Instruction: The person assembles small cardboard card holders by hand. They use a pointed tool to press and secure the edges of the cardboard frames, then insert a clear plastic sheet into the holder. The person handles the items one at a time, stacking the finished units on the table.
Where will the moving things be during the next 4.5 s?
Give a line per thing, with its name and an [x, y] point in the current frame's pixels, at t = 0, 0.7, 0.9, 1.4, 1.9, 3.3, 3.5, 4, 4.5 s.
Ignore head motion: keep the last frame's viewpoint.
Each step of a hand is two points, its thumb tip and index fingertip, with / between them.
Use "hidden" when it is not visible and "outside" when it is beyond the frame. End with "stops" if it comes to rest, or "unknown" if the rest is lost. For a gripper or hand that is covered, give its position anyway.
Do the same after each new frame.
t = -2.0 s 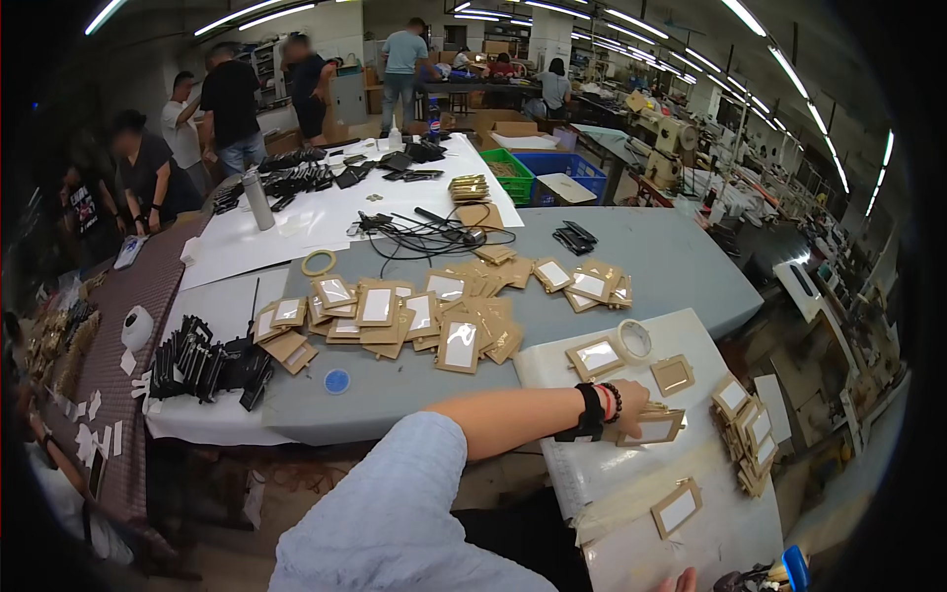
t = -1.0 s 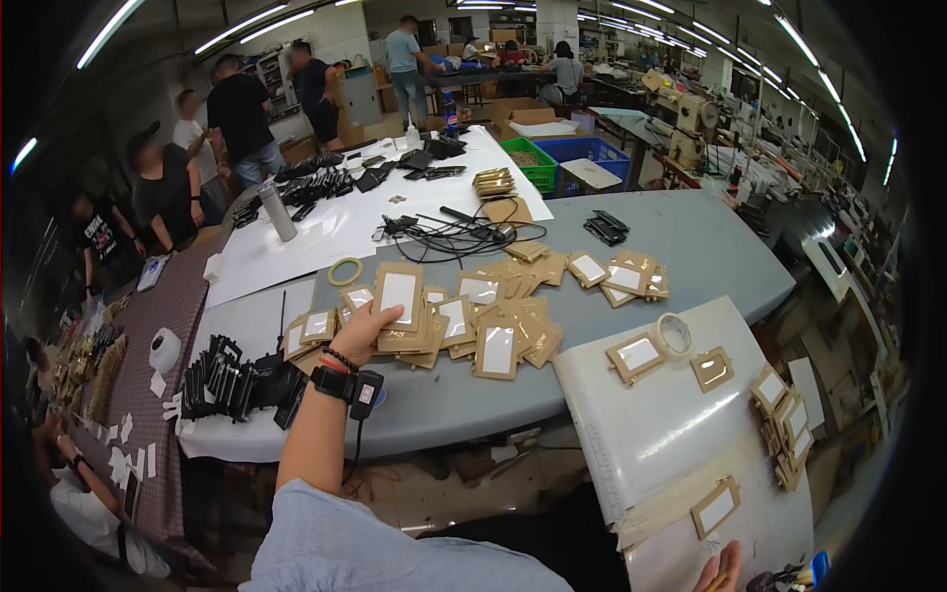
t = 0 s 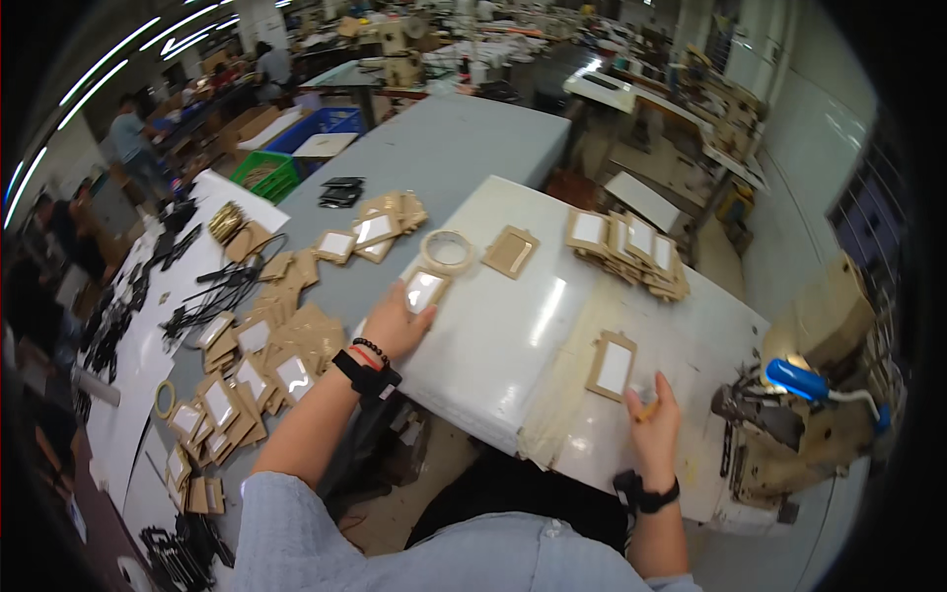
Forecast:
tan card holder with white window: [423, 290] [534, 347] [565, 347] [563, 344] [545, 352] hidden hidden hidden hidden
tan card holder with white window: [613, 366] [613, 366] [606, 353] [604, 340] [589, 348] [591, 458] [628, 451] [638, 453] [636, 466]
awl with wooden handle: [647, 411] [633, 377] [622, 366] [630, 365] [614, 399] [631, 460] [669, 453] [674, 471] [670, 489]
left hand: [429, 317]/[397, 282] [517, 355]/[512, 339] [553, 357]/[545, 336] [555, 351]/[557, 337] [538, 366]/[537, 341] [569, 467]/[589, 415] [604, 460]/[608, 445] [612, 463]/[624, 449] [606, 474]/[621, 453]
right hand: [629, 397]/[655, 377] [611, 374]/[656, 348] [594, 366]/[642, 336] [608, 348]/[620, 331] [586, 371]/[619, 334] [594, 461]/[600, 412] [639, 437]/[662, 398] [678, 448]/[652, 451] [656, 475]/[645, 473]

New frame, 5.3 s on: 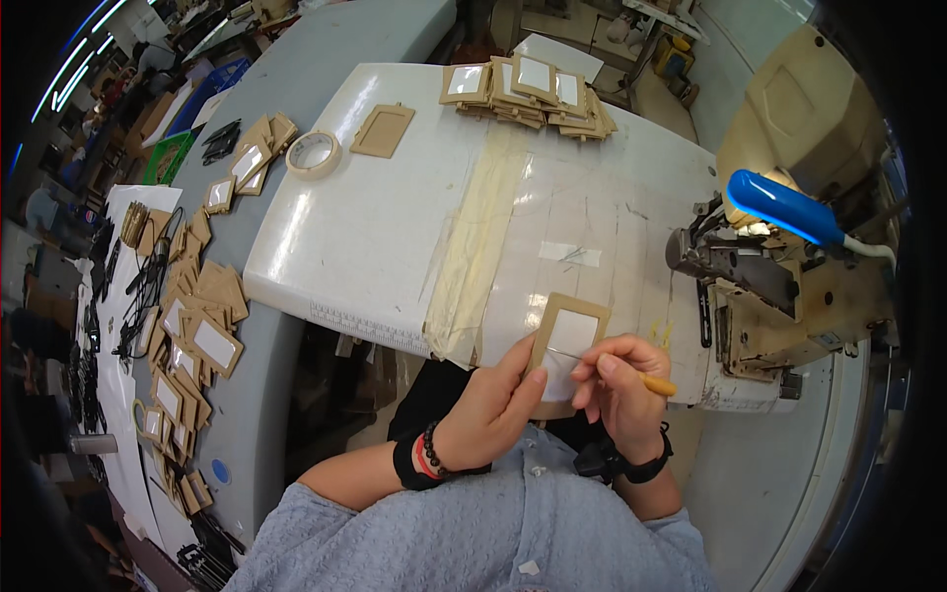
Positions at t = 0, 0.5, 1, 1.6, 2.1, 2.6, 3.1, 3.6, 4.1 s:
awl with wooden handle: [627, 374] [621, 353] [629, 359] [634, 365] [634, 365] [634, 358] [636, 360] [636, 365] [636, 372]
left hand: [541, 373]/[554, 327] [533, 370]/[553, 334] [537, 378]/[561, 345] [534, 356]/[560, 330] [533, 360]/[559, 331] [538, 373]/[566, 344] [541, 360]/[569, 337] [540, 360]/[570, 340] [537, 374]/[566, 352]
right hand: [605, 356]/[587, 356] [618, 324]/[584, 348] [619, 329]/[592, 361] [621, 333]/[588, 357] [621, 330]/[589, 355] [622, 328]/[592, 362] [629, 334]/[596, 355] [624, 335]/[591, 360] [621, 349]/[591, 378]

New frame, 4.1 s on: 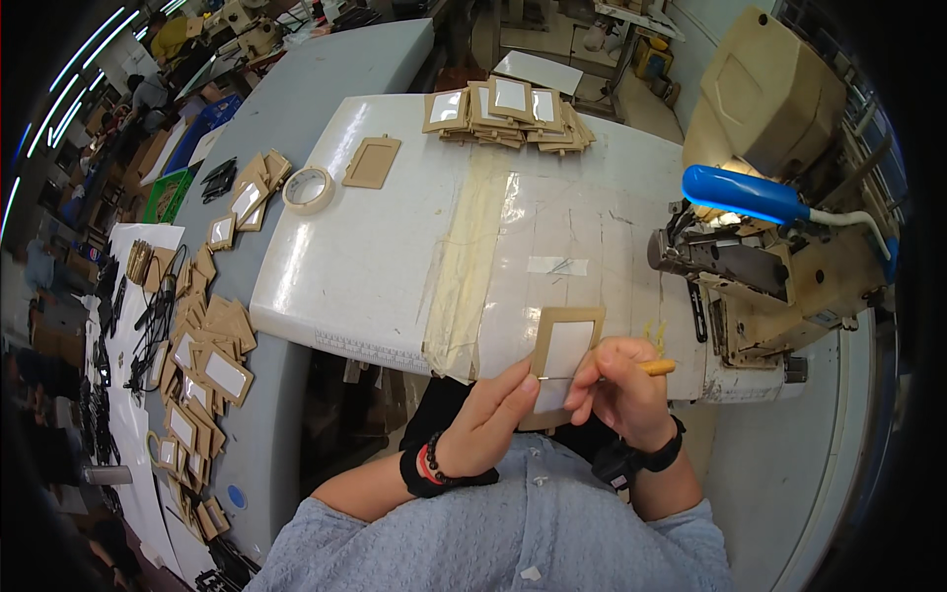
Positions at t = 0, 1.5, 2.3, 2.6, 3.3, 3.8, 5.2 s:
tan card holder with white window: [564, 364] [467, 362] [478, 371] [480, 371] [476, 370] stops
awl with wooden handle: [624, 371] [617, 377] [603, 385] [595, 380] [598, 394] [580, 382] [584, 392]
left hand: [529, 382]/[557, 359] [488, 366]/[504, 342] [503, 394]/[511, 354] [504, 392]/[517, 358] [504, 388]/[508, 351] [497, 387]/[502, 351] [493, 391]/[498, 350]
right hand: [607, 351]/[582, 381] [623, 384]/[588, 348] [591, 372]/[555, 388] [588, 365]/[549, 382] [581, 398]/[553, 391] [568, 388]/[542, 377] [558, 396]/[543, 388]

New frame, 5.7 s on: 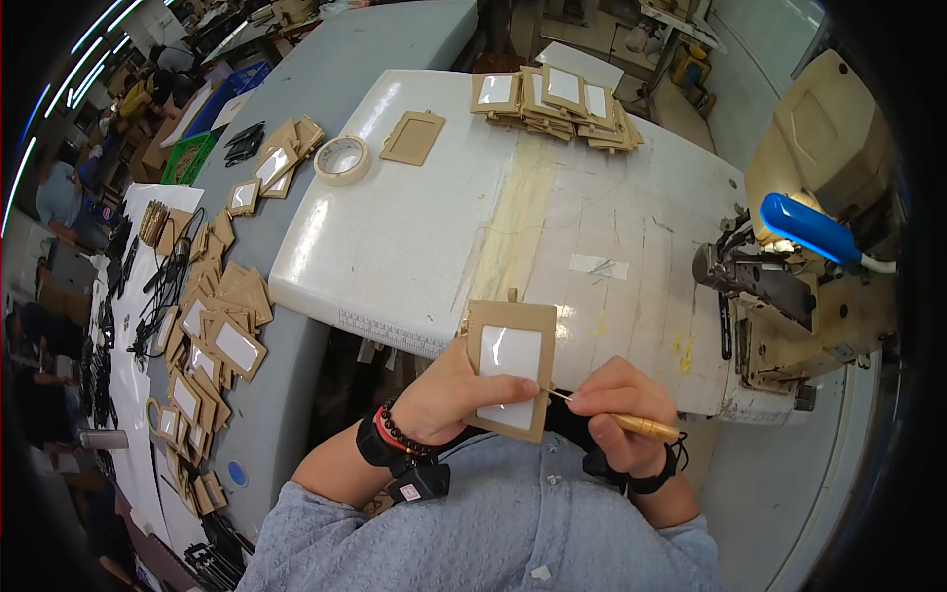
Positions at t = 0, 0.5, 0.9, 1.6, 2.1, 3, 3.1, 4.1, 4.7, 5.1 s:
tan card holder with white window: [509, 369] [504, 365] [504, 366] [500, 348] [553, 356] [598, 349] [597, 349] [599, 325] [591, 315] [583, 316]
awl with wooden handle: [624, 420] [625, 429] [624, 427] [588, 435] [611, 425] [643, 416] [645, 408] [657, 360] [635, 425] [602, 438]
left hand: [532, 390]/[539, 347] [530, 388]/[534, 338] [525, 389]/[532, 345] [526, 363]/[521, 334] [505, 354]/[543, 309] [549, 364]/[567, 351] [550, 365]/[566, 353] [561, 340]/[568, 340] [548, 341]/[562, 335] [543, 353]/[558, 340]
right hand: [588, 419]/[578, 404] [586, 428]/[579, 407] [584, 428]/[577, 407] [561, 406]/[560, 392] [583, 387]/[584, 374] [607, 398]/[599, 384] [615, 392]/[599, 382] [635, 335]/[608, 350] [609, 391]/[608, 378] [583, 409]/[578, 395]

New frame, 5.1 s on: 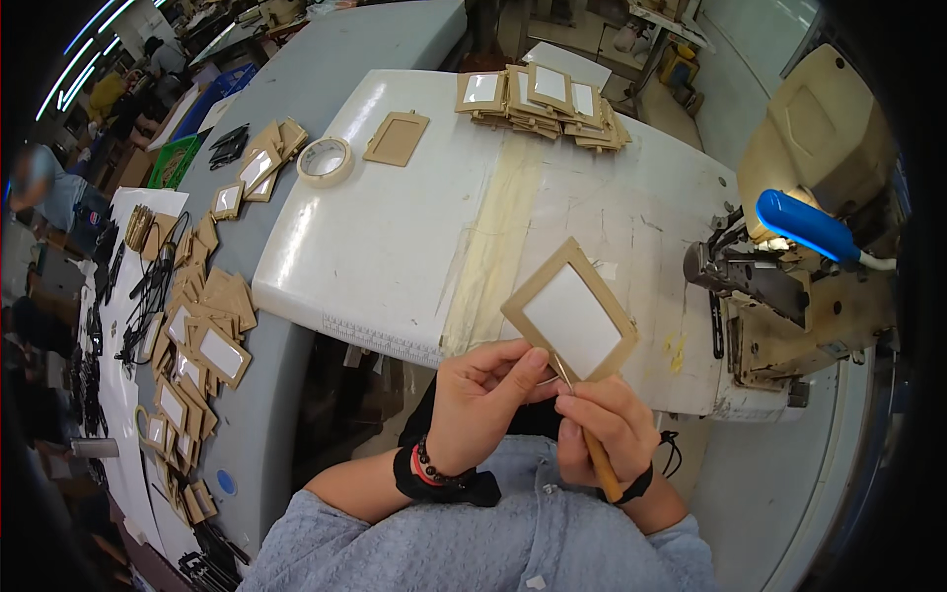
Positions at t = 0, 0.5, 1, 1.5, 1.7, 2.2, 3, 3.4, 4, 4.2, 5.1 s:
tan card holder with white window: [571, 318] [569, 316] [572, 322] [568, 309] [568, 310] [570, 310] [563, 310] [566, 345] [584, 358] [589, 351] [580, 328]
awl with wooden handle: [593, 444] [592, 441] [638, 398] [617, 426] [598, 432] [592, 438] [639, 358] [639, 342] [655, 380] [656, 380] [598, 446]
left hand: [530, 358]/[546, 344] [536, 359]/[547, 345] [535, 364]/[537, 349] [526, 344]/[541, 333] [528, 347]/[542, 335] [531, 351]/[540, 339] [534, 346]/[544, 338] [537, 350]/[542, 347] [547, 356]/[554, 345] [552, 374]/[562, 343] [547, 372]/[556, 329]
right hand: [573, 414]/[567, 400] [571, 412]/[566, 395] [605, 391]/[588, 383] [586, 398]/[581, 387] [576, 405]/[568, 393] [567, 409]/[563, 393] [615, 354]/[589, 354] [610, 345]/[588, 353] [620, 338]/[639, 300] [645, 334]/[656, 296] [574, 404]/[574, 391]

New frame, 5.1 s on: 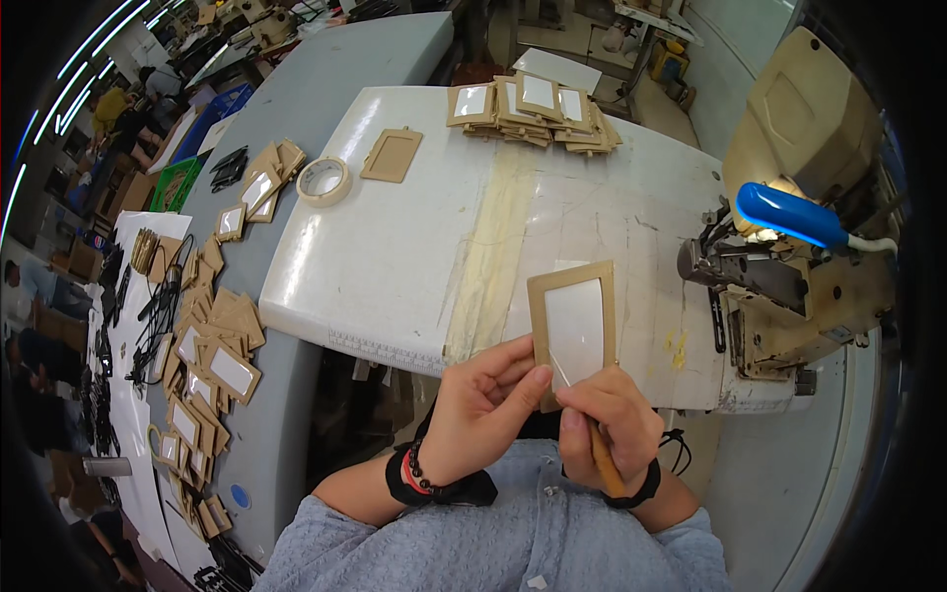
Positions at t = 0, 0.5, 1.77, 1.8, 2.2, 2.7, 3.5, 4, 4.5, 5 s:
tan card holder with white window: [574, 332] [575, 329] [572, 325] [571, 326] [575, 344] [570, 356] [572, 364] [568, 360] [541, 361] [550, 360]
awl with wooden handle: [596, 444] [591, 442] [630, 372] [629, 373] [662, 372] [653, 378] [655, 389] [632, 434] [573, 413] hidden
left hand: [544, 375]/[552, 333] [545, 376]/[550, 329] [544, 369]/[554, 336] [544, 368]/[554, 334] [536, 367]/[550, 341] [530, 369]/[542, 358] [533, 374]/[540, 376] [525, 370]/[549, 349] [503, 353]/[525, 344] [516, 362]/[527, 339]
right hand: [572, 405]/[570, 392] [568, 405]/[565, 392] [611, 354]/[577, 362] [610, 353]/[575, 362] [630, 336]/[630, 328] [597, 352]/[608, 339] [602, 357]/[609, 347] [593, 421]/[590, 398] [586, 428]/[558, 380] [566, 385]/[565, 368]

